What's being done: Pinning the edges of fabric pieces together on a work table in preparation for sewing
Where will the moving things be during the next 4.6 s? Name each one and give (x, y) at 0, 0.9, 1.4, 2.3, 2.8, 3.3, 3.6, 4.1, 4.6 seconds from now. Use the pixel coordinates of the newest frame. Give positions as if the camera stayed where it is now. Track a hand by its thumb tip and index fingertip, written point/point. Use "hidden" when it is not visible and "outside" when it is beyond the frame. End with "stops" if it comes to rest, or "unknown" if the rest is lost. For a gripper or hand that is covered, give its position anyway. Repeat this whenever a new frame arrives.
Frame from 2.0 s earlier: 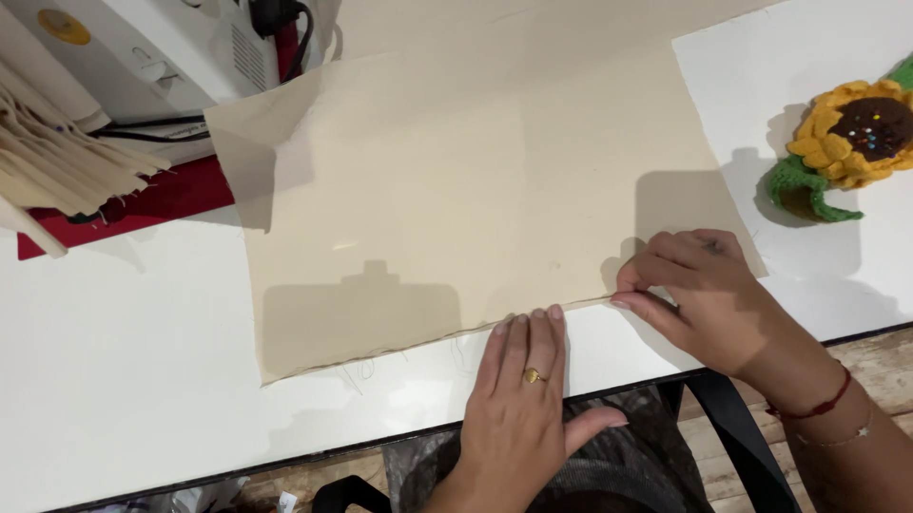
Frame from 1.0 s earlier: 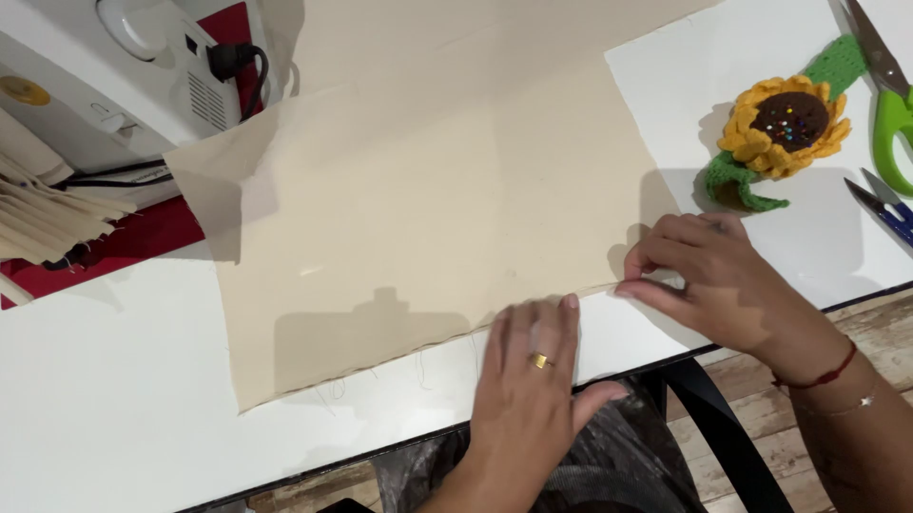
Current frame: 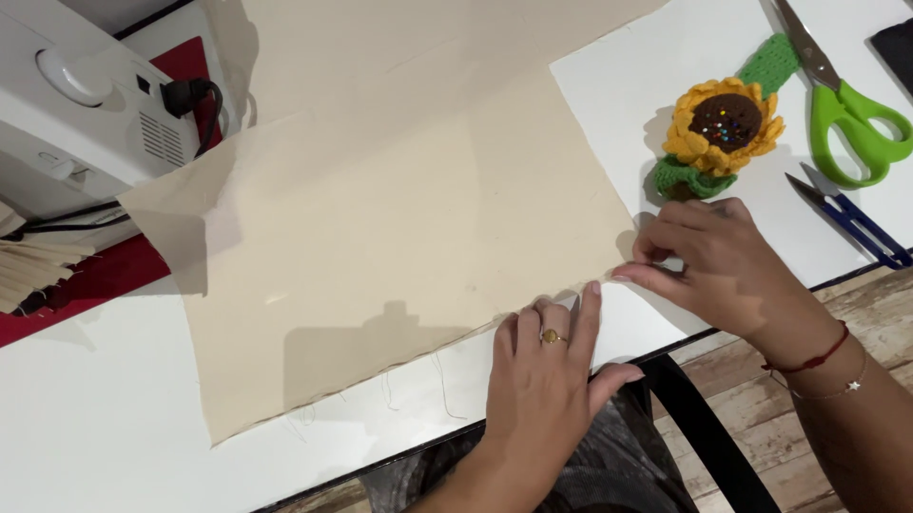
left hand: (640, 369)/(586, 284) (671, 367)/(613, 275) (687, 374)/(614, 274) (693, 368)/(632, 267) (688, 369)/(629, 269) (687, 367)/(630, 269) stops
right hand: (621, 279)/(649, 264) (636, 270)/(656, 264) (642, 265)/(654, 260) (682, 273)/(663, 258) (751, 137)/(755, 117) (751, 132)/(775, 142) (761, 129)/(789, 140) (755, 133)/(764, 109) (762, 130)/(748, 94)

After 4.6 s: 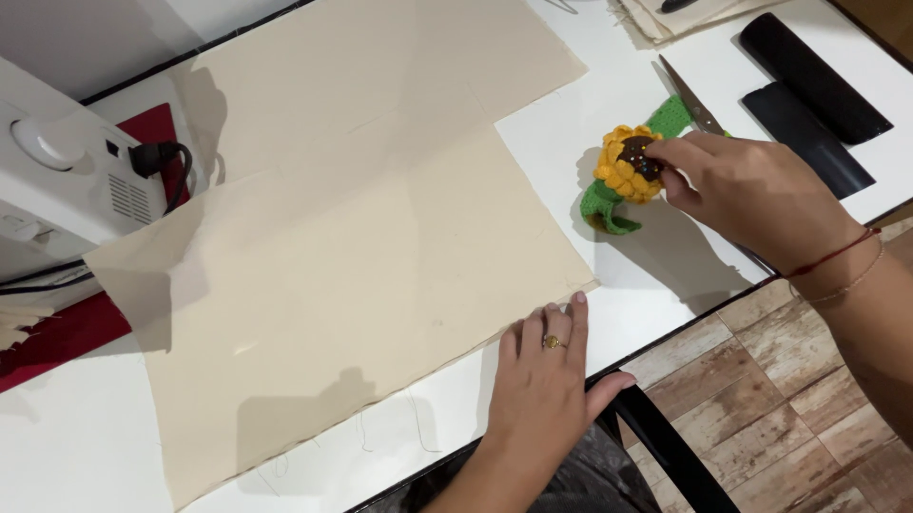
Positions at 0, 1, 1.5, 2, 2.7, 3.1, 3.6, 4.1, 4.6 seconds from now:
beige fabric piece: (338, 291) (340, 286) (340, 286) (292, 306) (292, 306) (285, 309) (295, 304) (294, 302) (316, 291)
left hand: (634, 376)/(576, 296) outside outside outside (195, 501)/(193, 501) (170, 500)/(161, 512) (186, 484)/(164, 509) outside/(195, 492) outside/(232, 467)
right hand: (669, 173)/(655, 145) (418, 287)/(415, 286) (336, 300)/(328, 292) (249, 502)/(237, 485) (244, 484)/(240, 474) (237, 475)/(246, 465) (236, 468)/(253, 459) (231, 472)/(256, 458) (274, 450)/(298, 443)

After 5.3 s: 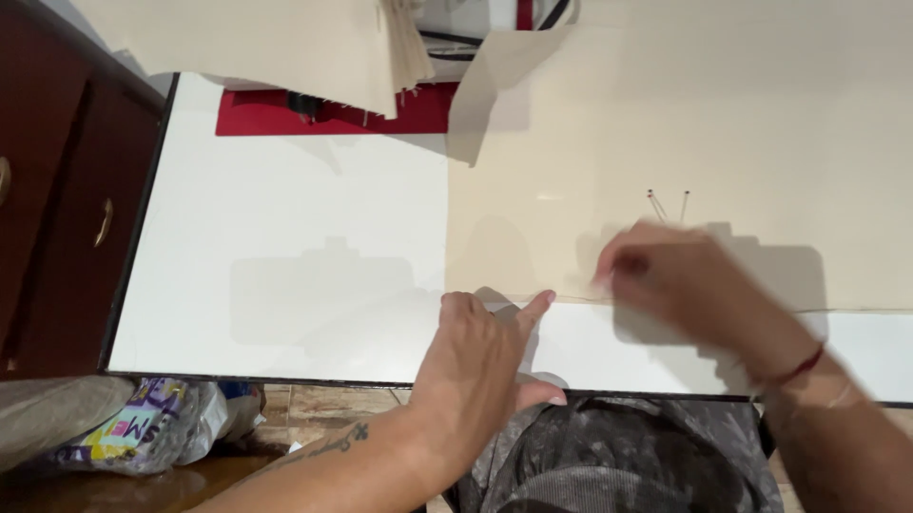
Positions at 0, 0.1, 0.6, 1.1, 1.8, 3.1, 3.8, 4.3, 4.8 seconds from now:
beige fabric piece: (678, 174) (686, 172) (685, 179) (681, 175) (657, 172) (665, 174) (660, 178) (658, 174) (673, 172)
black-headed sewing pin: (685, 205) (684, 207) (680, 214) (557, 299) (532, 298) (512, 298) stops
left hand: (551, 408)/(552, 293) (552, 405)/(553, 293) (547, 398)/(552, 297) (546, 392)/(556, 291) (515, 364)/(489, 293) (538, 383)/(489, 298) (541, 374)/(505, 301) (513, 367)/(473, 302) (548, 382)/(528, 313)
right hand: (613, 279)/(610, 274) (665, 232)/(657, 213) (703, 200)/(707, 217) (573, 302)/(562, 298) (566, 300)/(543, 299) (546, 301)/(531, 306) (535, 295)/(539, 309) (541, 322)/(531, 308) (603, 322)/(606, 299)

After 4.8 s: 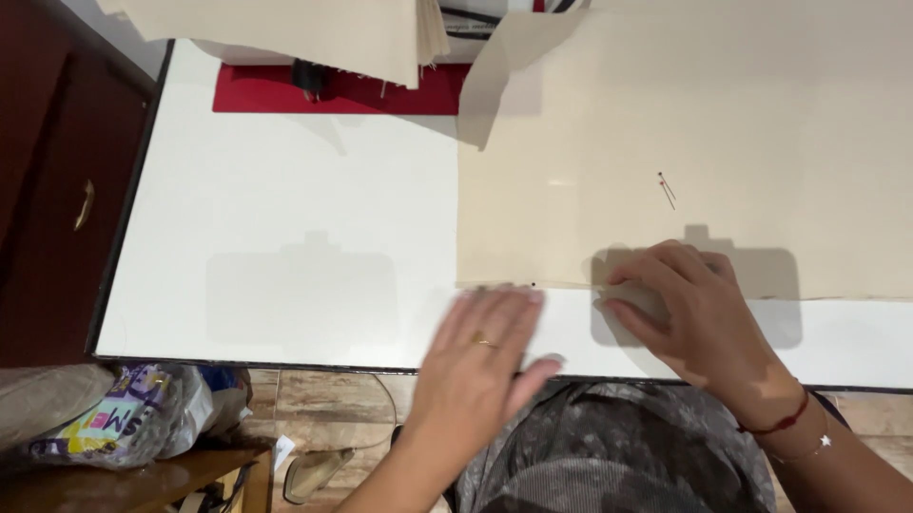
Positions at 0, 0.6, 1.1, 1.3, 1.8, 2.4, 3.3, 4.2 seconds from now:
beige fabric piece: (685, 160) (693, 164) (701, 163) (701, 162) (707, 165) (717, 171) stops
left hand: (562, 366)/(540, 298) (617, 362)/(575, 284) (655, 382)/(602, 282) (670, 392)/(615, 284) (692, 387)/(644, 285) (727, 392)/(679, 286) (765, 378)/(732, 285) (799, 390)/(759, 284)
right hand: (611, 309)/(615, 286) (603, 287)/(621, 291) (630, 289)/(641, 288) (644, 295)/(657, 287) (680, 295)/(688, 289) (721, 291)/(730, 295) (761, 294)/(773, 297) (699, 182)/(676, 188)

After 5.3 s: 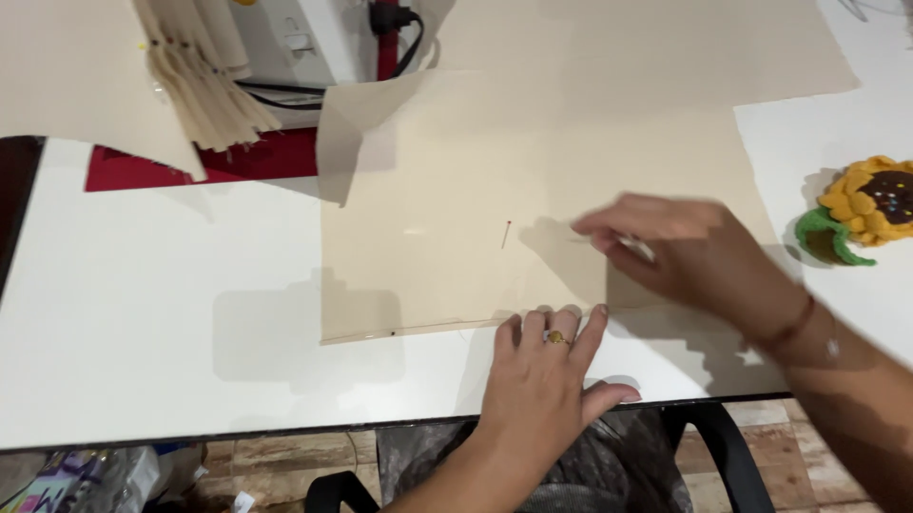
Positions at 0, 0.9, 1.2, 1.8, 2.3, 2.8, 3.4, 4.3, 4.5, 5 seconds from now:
black-headed sewing pin: (585, 235) (596, 308) (594, 309) (584, 311) (582, 309) (578, 306) (563, 315) stops
left hand: (638, 395)/(595, 306) (601, 387)/(571, 314) (603, 388)/(570, 315) (597, 390)/(563, 345) (593, 388)/(553, 356) (597, 398)/(546, 384) (572, 376)/(539, 356) (644, 396)/(606, 316) (658, 407)/(611, 313) (691, 423)/(636, 313)
right hand: (596, 244)/(579, 236) (625, 319)/(617, 318) (627, 317)/(608, 315) (607, 307)/(596, 303) (607, 305)/(599, 308) (597, 309)/(590, 306) (610, 345)/(589, 316) (630, 319)/(640, 316) (643, 316)/(650, 315) (665, 314)/(673, 316)

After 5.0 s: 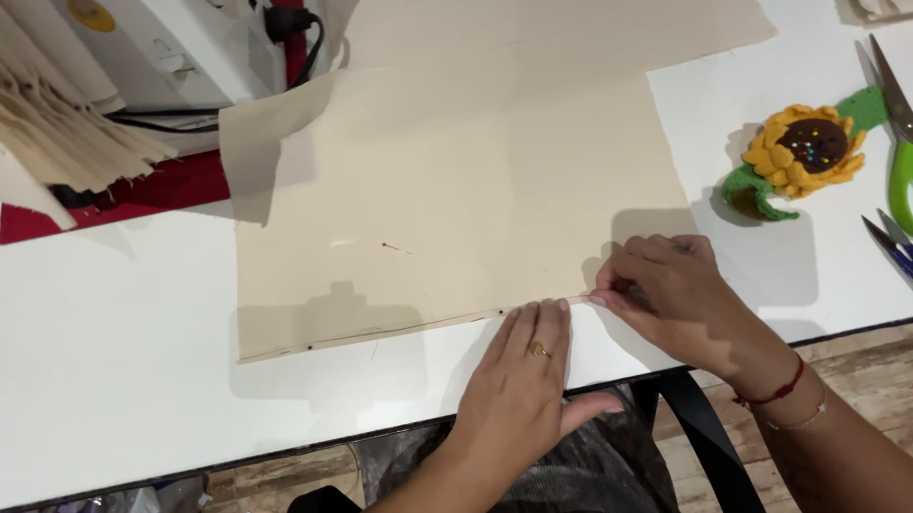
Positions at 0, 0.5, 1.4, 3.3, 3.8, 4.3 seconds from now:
beige fabric piece: (456, 202) (454, 204) (457, 207) (453, 198) (449, 193) (434, 208)
red-headed sewing pin: (397, 249) (397, 249) (397, 249) (397, 249) (476, 178) (680, 221)
left hand: (624, 405)/(561, 302) (640, 392)/(585, 299) (688, 383)/(641, 286) (656, 263)/(677, 258) (726, 368)/(672, 283) (720, 372)/(684, 272)
right hand: (596, 296)/(607, 297) (619, 293)/(632, 296) (672, 290)/(679, 286) (404, 247)/(405, 233) (485, 195)/(470, 188) (695, 222)/(690, 220)

